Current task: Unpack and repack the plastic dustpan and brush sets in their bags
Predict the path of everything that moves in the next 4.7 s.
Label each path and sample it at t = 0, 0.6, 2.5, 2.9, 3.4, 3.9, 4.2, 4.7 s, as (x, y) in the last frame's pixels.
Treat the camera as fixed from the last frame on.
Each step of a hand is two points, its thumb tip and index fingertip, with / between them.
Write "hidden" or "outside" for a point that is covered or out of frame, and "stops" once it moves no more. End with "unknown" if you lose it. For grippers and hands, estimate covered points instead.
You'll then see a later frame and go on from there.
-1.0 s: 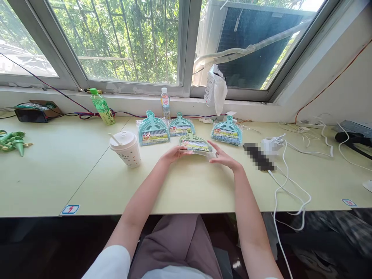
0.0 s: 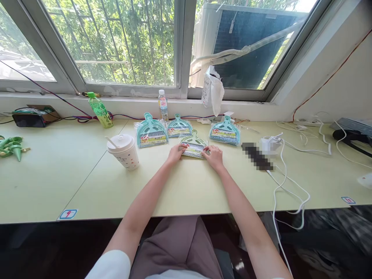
green dustpan and brush set in bag: (194, 147) (195, 145) (221, 136) (221, 136) (221, 136) (223, 140) (221, 137) (224, 131)
teal dustpan and brush set in bag: (179, 127) (179, 127) (181, 128) (186, 128) (191, 140) (186, 150) (188, 151) (188, 148)
left hand: (185, 149)/(187, 147) (184, 152)/(182, 147) (175, 146)/(180, 146) (175, 143)/(178, 142) (180, 139)/(185, 141) (178, 144)/(178, 145) (180, 146)/(181, 145) (181, 146)/(180, 146)
right hand: (202, 152)/(203, 150) (203, 154)/(205, 146) (196, 124)/(195, 125) (199, 120)/(196, 120) (209, 141)/(207, 141) (228, 151)/(227, 151) (222, 145)/(221, 146) (224, 139)/(222, 139)

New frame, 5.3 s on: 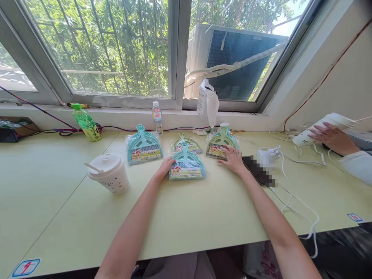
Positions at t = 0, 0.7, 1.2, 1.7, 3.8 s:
green dustpan and brush set in bag: (221, 146) (224, 147) (224, 146) (212, 145) (202, 133)
stack of bagged teal dustpan sets: (226, 136) hidden hidden hidden (201, 127)
right hand: (220, 158)/(220, 150) (229, 145)/(235, 138) (226, 146)/(231, 148) (214, 148)/(218, 145) (208, 135)/(212, 127)

